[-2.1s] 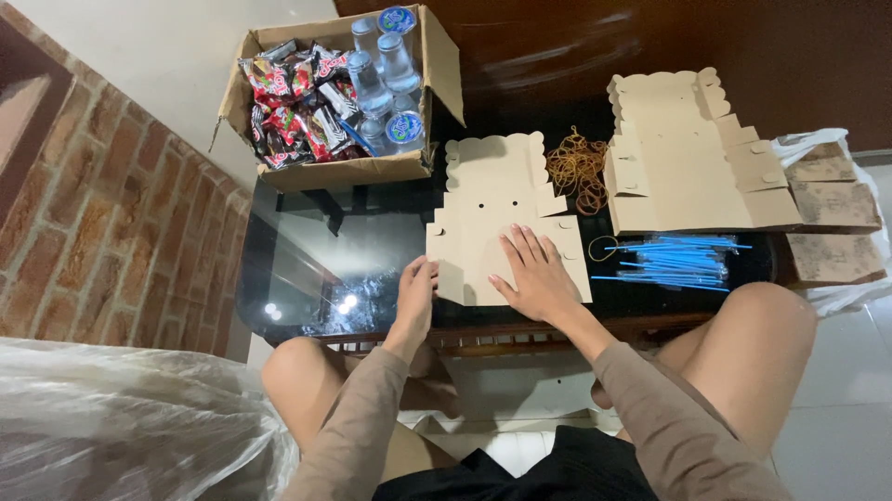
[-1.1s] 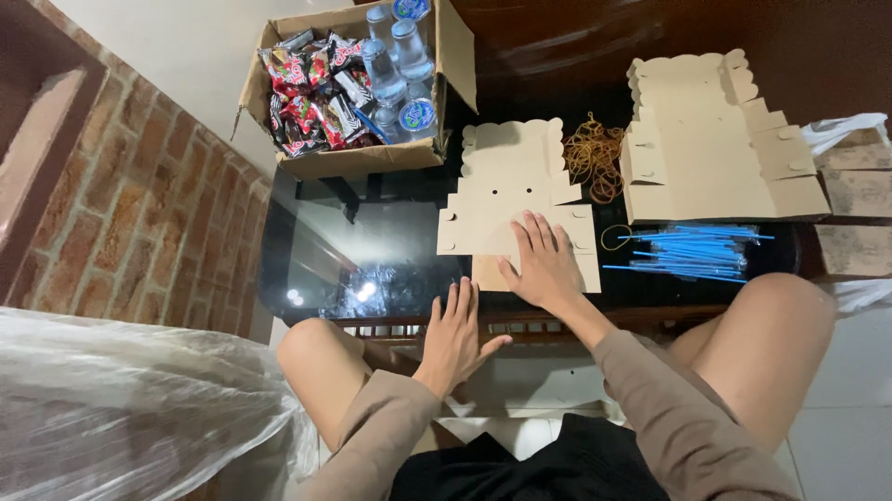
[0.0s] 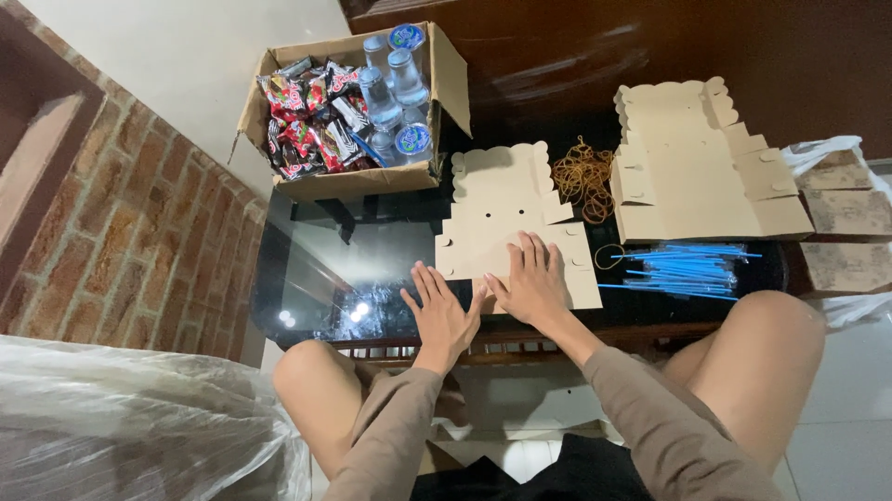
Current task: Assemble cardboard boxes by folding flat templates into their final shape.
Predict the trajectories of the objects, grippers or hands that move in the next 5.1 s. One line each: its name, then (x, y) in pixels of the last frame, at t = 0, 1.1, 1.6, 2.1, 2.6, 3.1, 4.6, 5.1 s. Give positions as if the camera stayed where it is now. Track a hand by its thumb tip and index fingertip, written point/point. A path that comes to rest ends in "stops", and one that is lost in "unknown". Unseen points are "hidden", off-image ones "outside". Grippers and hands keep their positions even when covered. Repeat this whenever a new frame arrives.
brown cardboard box template: (507, 230) (506, 230) (507, 229) (510, 255) (505, 253) (510, 246) (513, 258) (521, 265)
left hand: (483, 285)/(433, 267) (511, 296)/(467, 253) (516, 309)/(474, 273) (509, 303)/(475, 265) (524, 325)/(479, 283) (514, 307)/(476, 276) (497, 268)/(471, 243) (491, 295)/(477, 270)
right hand: (486, 278)/(510, 247) (501, 276)/(507, 239) (494, 276)/(497, 243) (507, 316)/(500, 276) (503, 311)/(497, 268) (494, 292)/(502, 269) (493, 304)/(494, 268) (500, 295)/(501, 277)

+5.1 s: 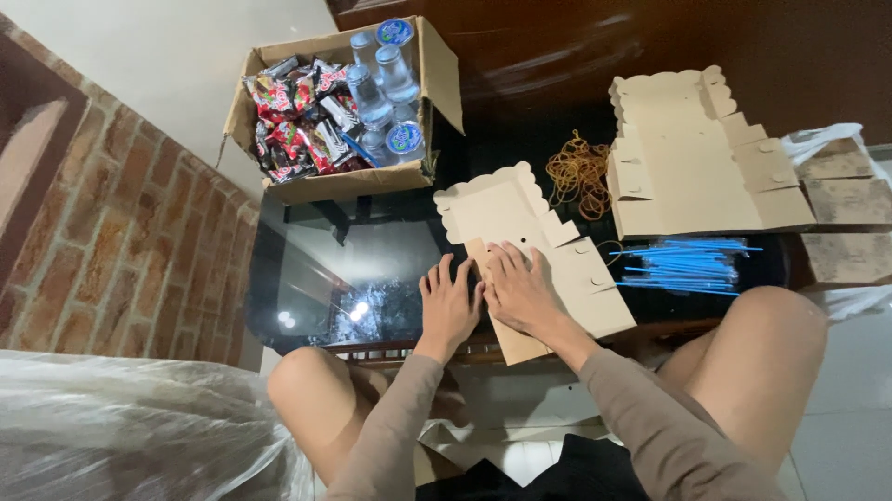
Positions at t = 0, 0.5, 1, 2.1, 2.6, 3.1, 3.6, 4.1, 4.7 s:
brown cardboard box template: (511, 256) (515, 254) (519, 252) (524, 252) (521, 241) (507, 240) (514, 248) (499, 247) (497, 247)
left hand: (482, 286)/(468, 262) (469, 248)/(461, 226) (469, 225)/(462, 203) (479, 216)/(465, 192) (481, 323)/(487, 283) (504, 340)/(491, 306) (543, 347)/(539, 309) (507, 343)/(478, 285) (498, 344)/(480, 288)
right hand: (491, 287)/(492, 269) (490, 283)/(492, 268) (493, 278)/(494, 260) (500, 276)/(500, 260) (496, 257)/(496, 245) (532, 295)/(536, 260) (536, 295)/(530, 264) (534, 292)/(528, 263) (500, 347)/(490, 304)

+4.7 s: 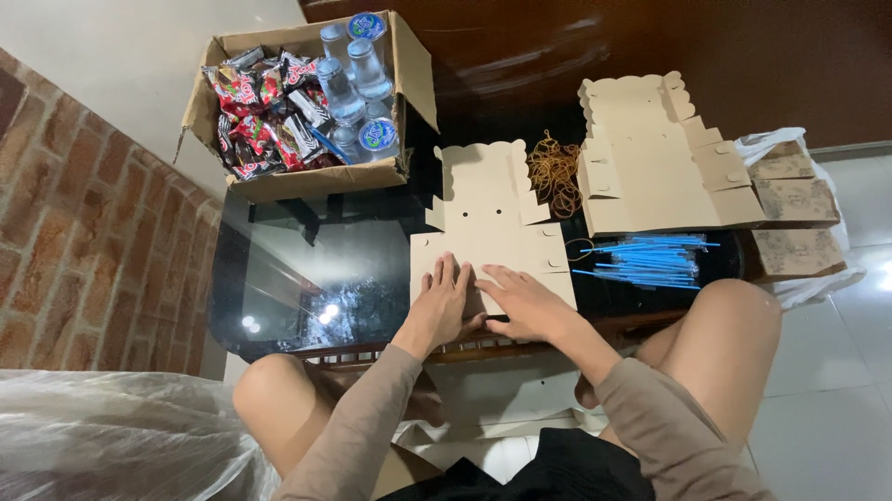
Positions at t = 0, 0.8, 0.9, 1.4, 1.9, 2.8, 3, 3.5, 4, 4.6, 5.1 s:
brown cardboard box template: (484, 227) (484, 227) (478, 227) (474, 218) (472, 218) (474, 223) (474, 222) (471, 219) (470, 220) (449, 222) (455, 226)
left hand: (486, 321)/(467, 268) (479, 319)/(473, 287) (481, 294)/(475, 285) (455, 275)/(470, 250) (461, 262)/(460, 241) (508, 315)/(495, 274) (458, 299)/(426, 271) (444, 290)/(455, 241) (461, 294)/(459, 284) (426, 281)/(434, 282) (476, 291)/(483, 286)
right hand: (488, 324)/(477, 283) (493, 311)/(501, 284) (495, 301)/(499, 279) (494, 277)/(490, 252) (489, 260)/(489, 229) (511, 274)/(518, 243) (512, 275)/(519, 244) (499, 280)/(491, 239) (492, 289)/(486, 278) (530, 279)/(530, 279) (521, 300)/(527, 294)

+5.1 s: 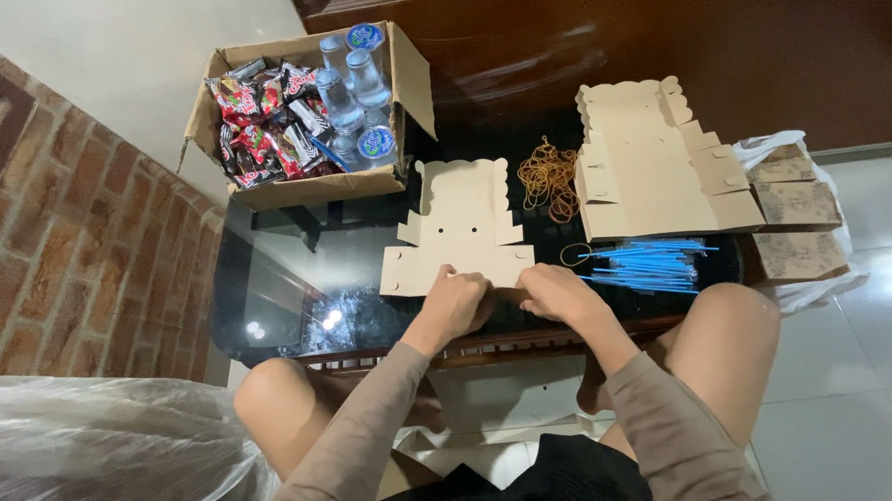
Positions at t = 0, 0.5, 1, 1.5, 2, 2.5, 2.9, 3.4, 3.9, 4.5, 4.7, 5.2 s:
left hand: (478, 300)/(485, 295) (503, 293)/(496, 293) (499, 282)/(497, 277) (499, 282)/(497, 274) (500, 283)/(500, 274) (502, 278)/(502, 273) (498, 277)/(500, 281) (496, 276)/(498, 282) (495, 275)/(497, 284) (495, 277)/(498, 275) (494, 276)/(496, 277) (496, 278)/(502, 281)
right hand: (524, 309)/(530, 303) (521, 286)/(520, 258) (530, 277)/(549, 257) (532, 266)/(544, 262) (517, 254)/(514, 254) (498, 262)/(502, 275) (504, 264)/(503, 275) (509, 275)/(508, 287) (500, 279)/(508, 293) (500, 280)/(511, 294) (499, 277)/(506, 290) (506, 276)/(507, 282)

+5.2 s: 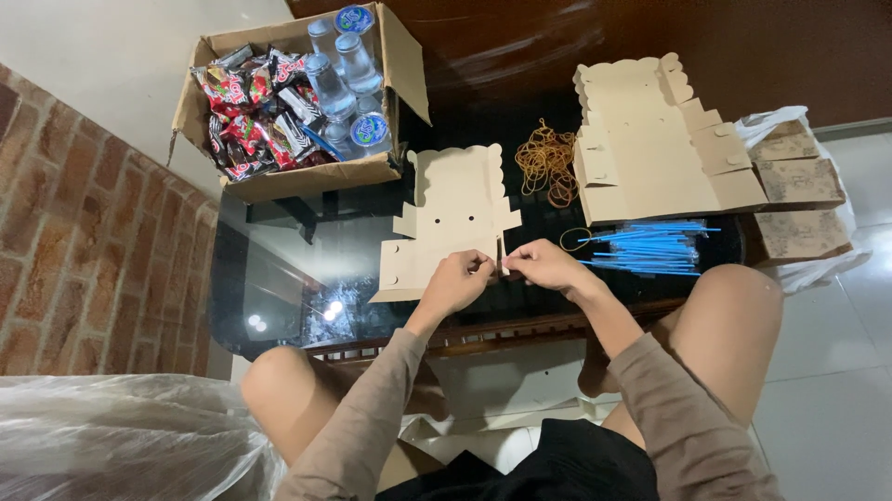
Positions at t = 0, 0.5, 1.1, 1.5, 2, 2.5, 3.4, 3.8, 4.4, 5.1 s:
brown cardboard box template: (454, 225) (453, 225) (454, 225) (455, 226) (455, 227) (454, 228) (478, 223) stops
left hand: (490, 267)/(496, 269) (489, 267)/(493, 268) (490, 268)/(495, 268) (490, 272)/(491, 266) (482, 294)/(486, 289) (464, 283)/(469, 293) (457, 300)/(459, 296) (428, 287)/(444, 256) (452, 278)/(457, 256) (440, 251)/(433, 255)
right hand: (501, 264)/(502, 270) (503, 264)/(503, 268) (505, 265)/(502, 268) (492, 264)/(495, 268) (506, 290)/(502, 281) (506, 285)/(512, 291) (469, 307)/(475, 281) (469, 284)/(482, 282) (469, 284)/(480, 284) (468, 275)/(481, 289)

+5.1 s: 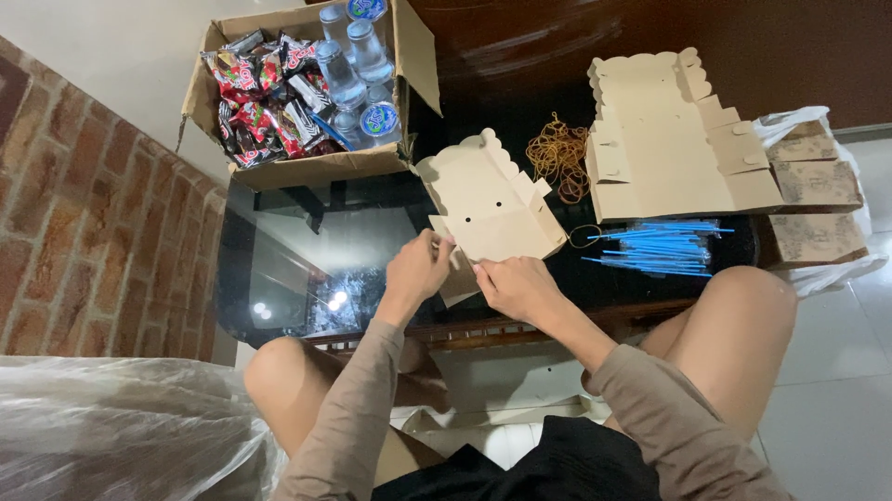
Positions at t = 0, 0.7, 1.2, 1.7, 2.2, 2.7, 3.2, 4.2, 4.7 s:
left hand: (449, 245)/(441, 249) (465, 249)/(465, 265) (466, 260)/(473, 270) (462, 263)/(473, 275) (463, 271)/(474, 292) (479, 273)/(479, 288) (475, 271)/(473, 290) (466, 270)/(466, 283) (466, 266)/(471, 276)
right hand: (476, 270)/(489, 284) (478, 267)/(486, 273) (480, 269)/(486, 278) (480, 270)/(483, 282) (482, 265)/(487, 278) (484, 266)/(486, 275) (486, 265)/(488, 274) (486, 268)/(480, 265) (487, 267)/(480, 264)

